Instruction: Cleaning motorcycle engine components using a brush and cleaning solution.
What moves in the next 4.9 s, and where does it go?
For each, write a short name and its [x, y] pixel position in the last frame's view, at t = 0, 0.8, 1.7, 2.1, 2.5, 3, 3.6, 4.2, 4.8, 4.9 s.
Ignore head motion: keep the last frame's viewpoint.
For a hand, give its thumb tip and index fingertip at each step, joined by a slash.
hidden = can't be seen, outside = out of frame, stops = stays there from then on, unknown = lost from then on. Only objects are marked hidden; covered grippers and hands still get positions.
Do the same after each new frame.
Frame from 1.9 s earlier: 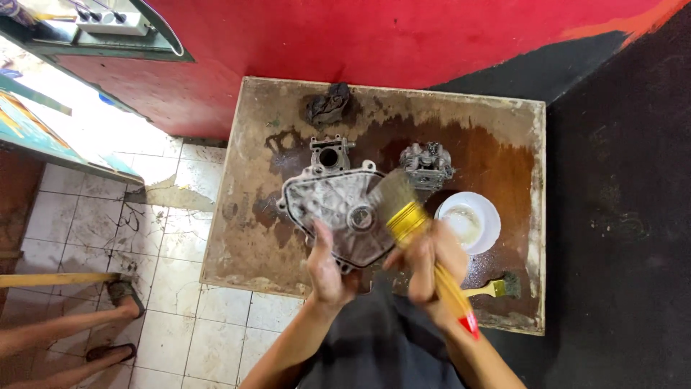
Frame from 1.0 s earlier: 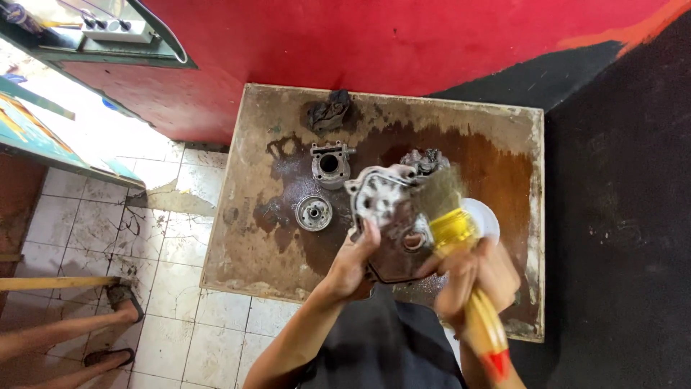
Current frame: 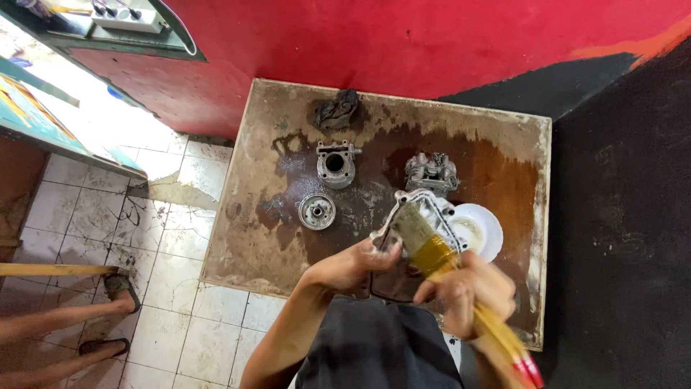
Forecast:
silver metal engine cover: [410, 240] [420, 230] [405, 202] [396, 205] [384, 199] [389, 197] [388, 202] [389, 203] [392, 208] [390, 210]
large yellow paintbrush with red tip: [456, 286] [441, 291] [470, 275] [475, 257] [451, 278] [463, 280] [451, 302] [439, 302] [434, 303] [491, 276]
left hand: [377, 240]/[406, 249] [398, 258]/[409, 214] [368, 201]/[396, 198] [364, 207]/[391, 188] [349, 205]/[353, 188] [351, 199]/[382, 182] [346, 207]/[379, 188] [349, 207]/[380, 191] [357, 210]/[360, 196] [359, 217]/[374, 195]
right hand: [453, 277]/[442, 283] [520, 248]/[487, 249] [441, 281]/[425, 292] [490, 246]/[456, 259] [480, 266]/[452, 271] [464, 272]/[438, 281] [448, 297]/[435, 306] [435, 293]/[424, 294] [436, 287]/[426, 299] [489, 274]/[464, 279]

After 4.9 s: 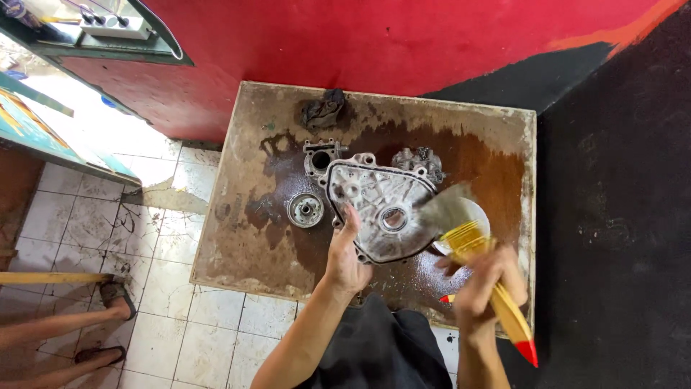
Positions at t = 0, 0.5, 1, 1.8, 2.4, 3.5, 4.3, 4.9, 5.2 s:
silver metal engine cover: [382, 209] [384, 210] [367, 212] [397, 211] [394, 212] [389, 211] [394, 219] stops
large yellow paintbrush with red tip: [480, 270] [456, 288] [483, 287] [421, 299] [413, 294] [465, 262] [450, 261] [450, 235] [436, 245]
left hand: [350, 215]/[367, 194] [350, 217]/[361, 202] [332, 217]/[361, 194] [365, 219]/[379, 209] [353, 209]/[378, 205] [358, 211]/[388, 193] [365, 210]/[383, 196] [394, 231]/[392, 197] [384, 228]/[382, 189]
right hand: [478, 268]/[454, 275] [439, 284]/[427, 286] [482, 278]/[462, 283] [432, 285]/[419, 291] [413, 279]/[403, 287] [463, 257]/[447, 272] [437, 260]/[425, 270] [431, 239]/[429, 253] [425, 242]/[424, 251]

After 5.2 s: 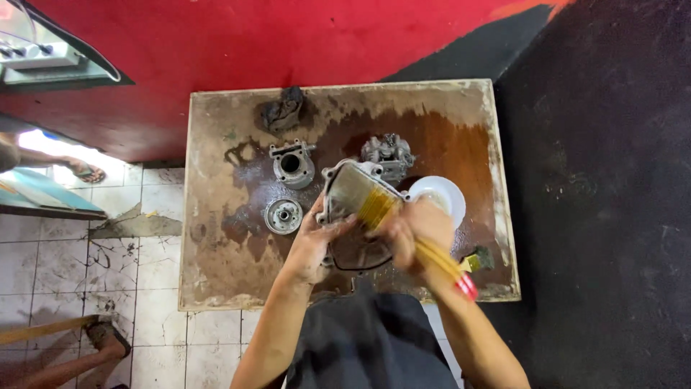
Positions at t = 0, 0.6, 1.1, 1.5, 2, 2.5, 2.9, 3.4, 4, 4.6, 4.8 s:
silver metal engine cover: [358, 214] [362, 215] [356, 209] [353, 214] [361, 217] [363, 213] [365, 221] [364, 217] [357, 228] [357, 226] [349, 231]
large yellow paintbrush with red tip: [402, 229] [417, 215] [416, 228] [407, 232] [421, 222] [403, 253] [429, 225] [395, 274] [394, 273] [377, 288] [418, 245]
left hand: [350, 221]/[344, 183] [358, 222]/[349, 179] [355, 227]/[346, 179] [358, 231]/[345, 177] [353, 238]/[347, 182] [352, 237]/[343, 182] [356, 244]/[352, 187] [343, 245]/[337, 192] [344, 252]/[339, 205] [342, 249]/[337, 202] [347, 255]/[340, 203]
right hand: [391, 229]/[391, 238] [416, 200]/[404, 208] [407, 226]/[397, 238] [415, 213]/[403, 221] [412, 227]/[414, 242] [378, 259]/[378, 260] [430, 219]/[415, 231] [369, 278]/[374, 275] [387, 260]/[388, 260] [368, 284]/[370, 280] [412, 231]/[403, 236]

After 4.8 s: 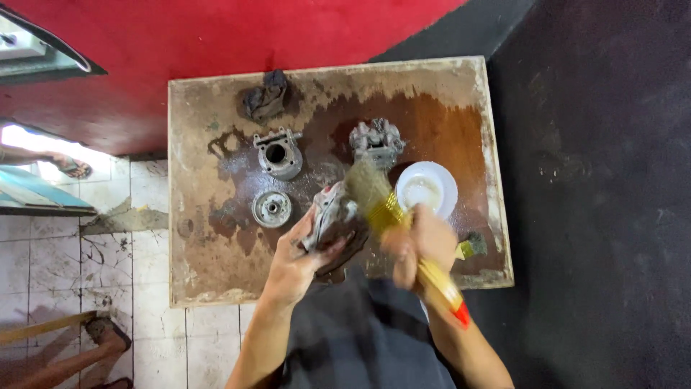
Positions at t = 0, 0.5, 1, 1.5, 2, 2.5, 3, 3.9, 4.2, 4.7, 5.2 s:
silver metal engine cover: [337, 225] [342, 218] [349, 219] [335, 221] [339, 216] [340, 215] [339, 217] [346, 217] [338, 208] [333, 187] [326, 183]
large yellow paintbrush with red tip: [406, 240] [390, 267] [377, 283] [410, 230] [392, 252] [369, 274] [405, 236] [410, 222] [403, 221] [384, 244] [393, 247]
left hand: [337, 250]/[327, 197] [327, 247]/[324, 198] [336, 244]/[335, 206] [327, 244]/[316, 190] [323, 247]/[314, 189] [324, 248]/[310, 193] [332, 247]/[320, 188] [337, 237]/[334, 192] [331, 218]/[325, 190] [301, 191]/[299, 177] [284, 185]/[305, 176]
right hand: [399, 226]/[391, 230] [353, 285]/[368, 278] [381, 282]/[380, 278] [402, 234]/[399, 243] [369, 274]/[371, 274] [363, 280]/[364, 271] [416, 224]/[400, 234] [408, 223]/[394, 229] [403, 220]/[389, 227] [360, 254]/[362, 259] [402, 229]/[399, 241]

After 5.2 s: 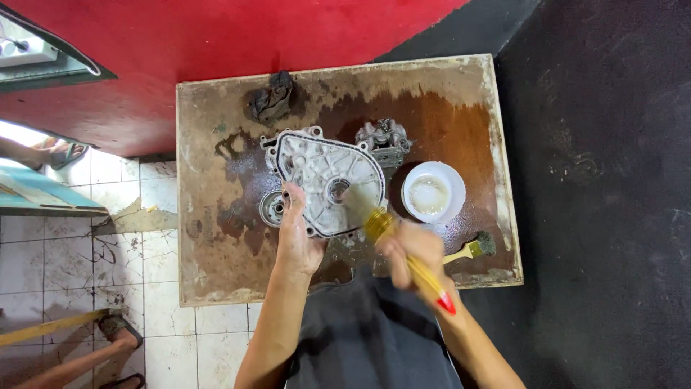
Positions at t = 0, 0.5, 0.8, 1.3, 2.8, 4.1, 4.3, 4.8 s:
silver metal engine cover: [329, 183] [321, 186] [327, 190] [325, 189] [318, 197] [323, 192] [329, 196] [341, 193]
large yellow paintbrush with red tip: [397, 246] [406, 239] [407, 236] [372, 264] [390, 239] [373, 260] [414, 218] [387, 242]
left hand: [287, 185]/[308, 175] [280, 191]/[315, 174] [285, 194]/[320, 178] [282, 196]/[321, 184] [278, 198]/[314, 177] [289, 203]/[290, 181] [294, 199]/[312, 176] [321, 199]/[317, 177]
right hand: [406, 228]/[403, 240] [382, 251]/[382, 257] [388, 249]/[388, 259] [374, 245]/[378, 256] [399, 211]/[393, 226] [378, 248]/[381, 258] [405, 217]/[393, 217] [371, 242]/[368, 248]

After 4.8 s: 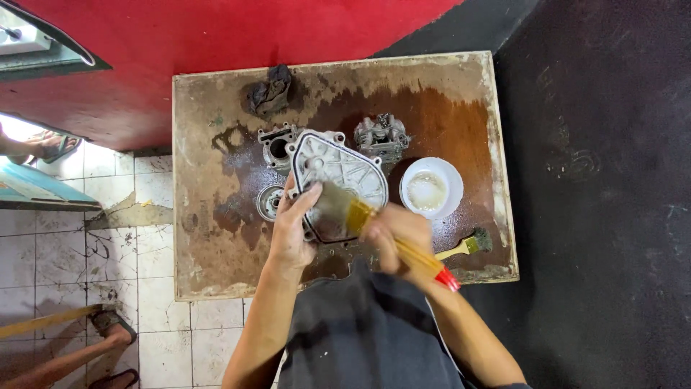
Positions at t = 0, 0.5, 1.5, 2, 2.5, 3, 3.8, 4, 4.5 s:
silver metal engine cover: [337, 186] [347, 192] [343, 206] [350, 192] [354, 188] [338, 196] [322, 183] [315, 167] [325, 175]
large yellow paintbrush with red tip: [383, 234] [373, 253] [401, 209] [393, 235] [380, 253] [405, 221] [406, 236] [367, 270] [410, 204]
left hand: [317, 191]/[313, 169] [332, 226]/[319, 169] [351, 217]/[340, 165] [344, 224]/[332, 171] [341, 225]/[330, 169] [336, 219]/[324, 170] [309, 207]/[286, 157] [293, 185]/[292, 162] [298, 189]/[304, 174]
right hand: [367, 233]/[364, 240] [364, 242]/[368, 248] [395, 204]/[391, 223] [372, 237]/[366, 246] [392, 240]/[383, 254] [413, 208]/[396, 218] [395, 245]/[387, 256] [359, 260]/[360, 263] [411, 196]/[399, 210]

